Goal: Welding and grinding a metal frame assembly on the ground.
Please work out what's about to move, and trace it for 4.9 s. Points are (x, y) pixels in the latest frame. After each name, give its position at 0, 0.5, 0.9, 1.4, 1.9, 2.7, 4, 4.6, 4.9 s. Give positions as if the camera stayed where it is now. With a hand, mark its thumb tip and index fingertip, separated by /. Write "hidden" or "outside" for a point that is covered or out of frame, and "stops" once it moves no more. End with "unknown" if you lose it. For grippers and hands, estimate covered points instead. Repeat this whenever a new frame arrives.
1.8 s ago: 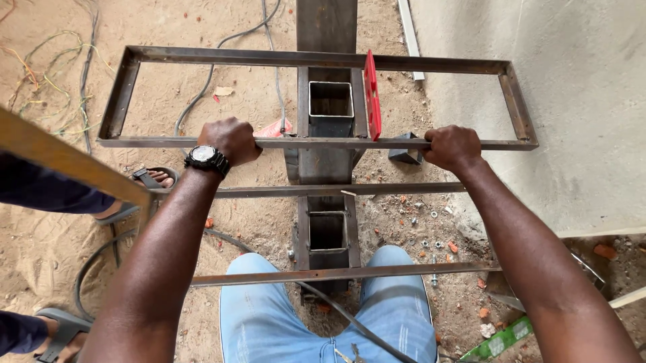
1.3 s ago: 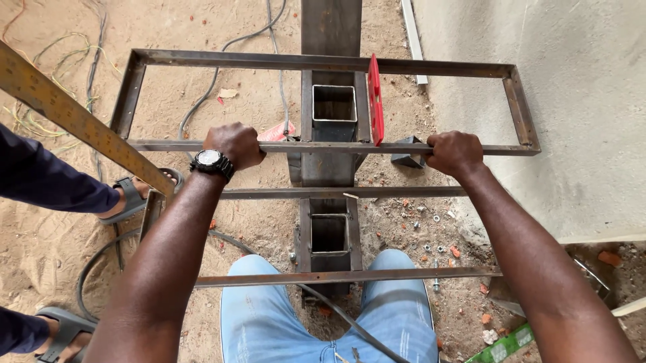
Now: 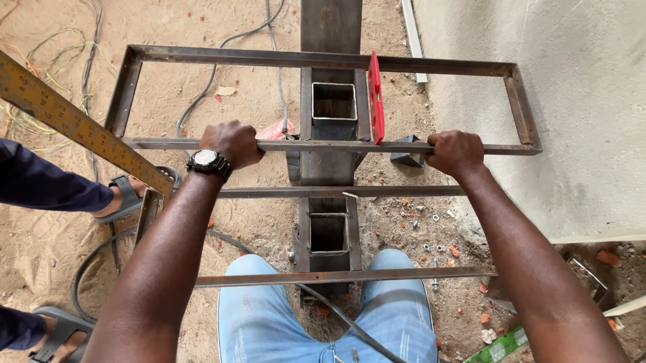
rectangular steel frame with square tube socket: (323, 102) (323, 100) (328, 104) (342, 142) (321, 246) (332, 246) (319, 216) (323, 220) (328, 216)
left hand: (260, 151)/(247, 148) (261, 149)/(245, 147) (253, 141)/(243, 148) (246, 160)/(233, 167) (212, 227)/(205, 213) (246, 232)/(237, 211) (246, 177)/(244, 175) (276, 221)/(266, 207) (265, 225)/(258, 230)
right hand: (421, 147)/(434, 151) (421, 145)/(434, 150) (425, 145)/(436, 153) (459, 162)/(476, 172) (470, 225)/(485, 213) (451, 217)/(457, 206) (408, 177)/(409, 176) (373, 174)/(373, 162) (319, 189)/(332, 175)

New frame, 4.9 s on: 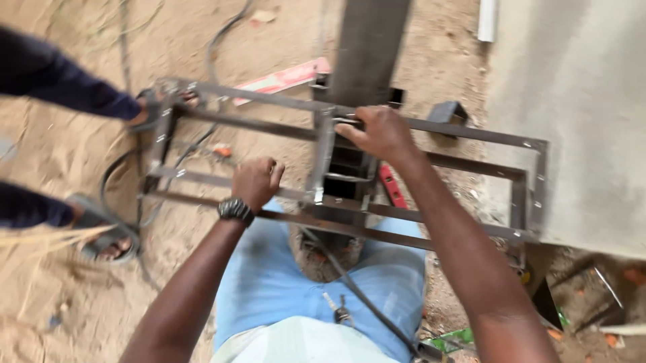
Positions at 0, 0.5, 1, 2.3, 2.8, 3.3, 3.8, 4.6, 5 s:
rectangular steel frame with square tube socket: (345, 161) (342, 151) (340, 149) (339, 148) (336, 155) (336, 152) (338, 153) (342, 160) (343, 162)
left hand: (281, 164)/(275, 169) (265, 160)/(254, 174) (259, 161)/(253, 172) (266, 170)/(257, 170) (261, 162)/(254, 174) (264, 165)/(254, 174) (294, 154)/(292, 149) (320, 144)/(329, 151) (320, 151)/(326, 153)
right hand: (337, 130)/(353, 118) (347, 116)/(369, 118) (344, 112)/(361, 117) (337, 57)/(351, 76) (332, 113)/(350, 117) (333, 107)/(349, 112) (419, 135)/(418, 138) (389, 151)/(377, 149) (384, 142)/(358, 156)

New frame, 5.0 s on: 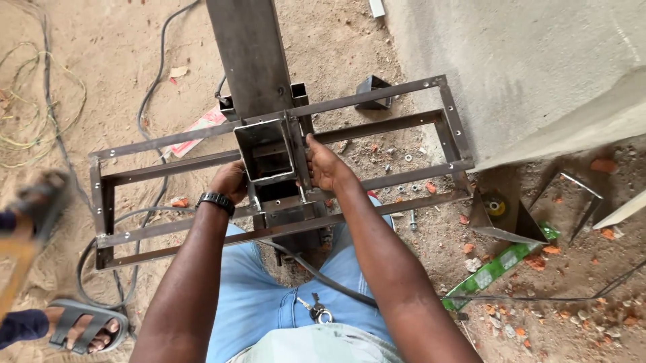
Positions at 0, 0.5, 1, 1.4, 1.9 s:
left hand: (255, 161)/(260, 161) (254, 155)/(256, 150) (254, 158)/(250, 146) (253, 162)/(256, 160) (259, 184)/(256, 161)
right hand: (310, 133)/(292, 153) (313, 134)/(301, 154) (326, 122)/(296, 143) (312, 135)/(304, 148) (299, 179)/(309, 148)

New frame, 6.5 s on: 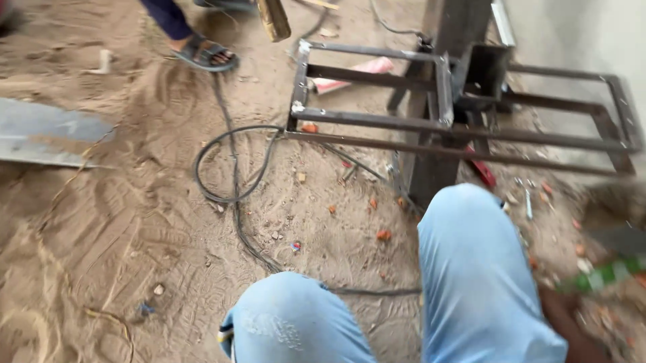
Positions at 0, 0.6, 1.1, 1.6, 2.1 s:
red and black angle grinder: hidden hidden (239, 246) (541, 130) outside

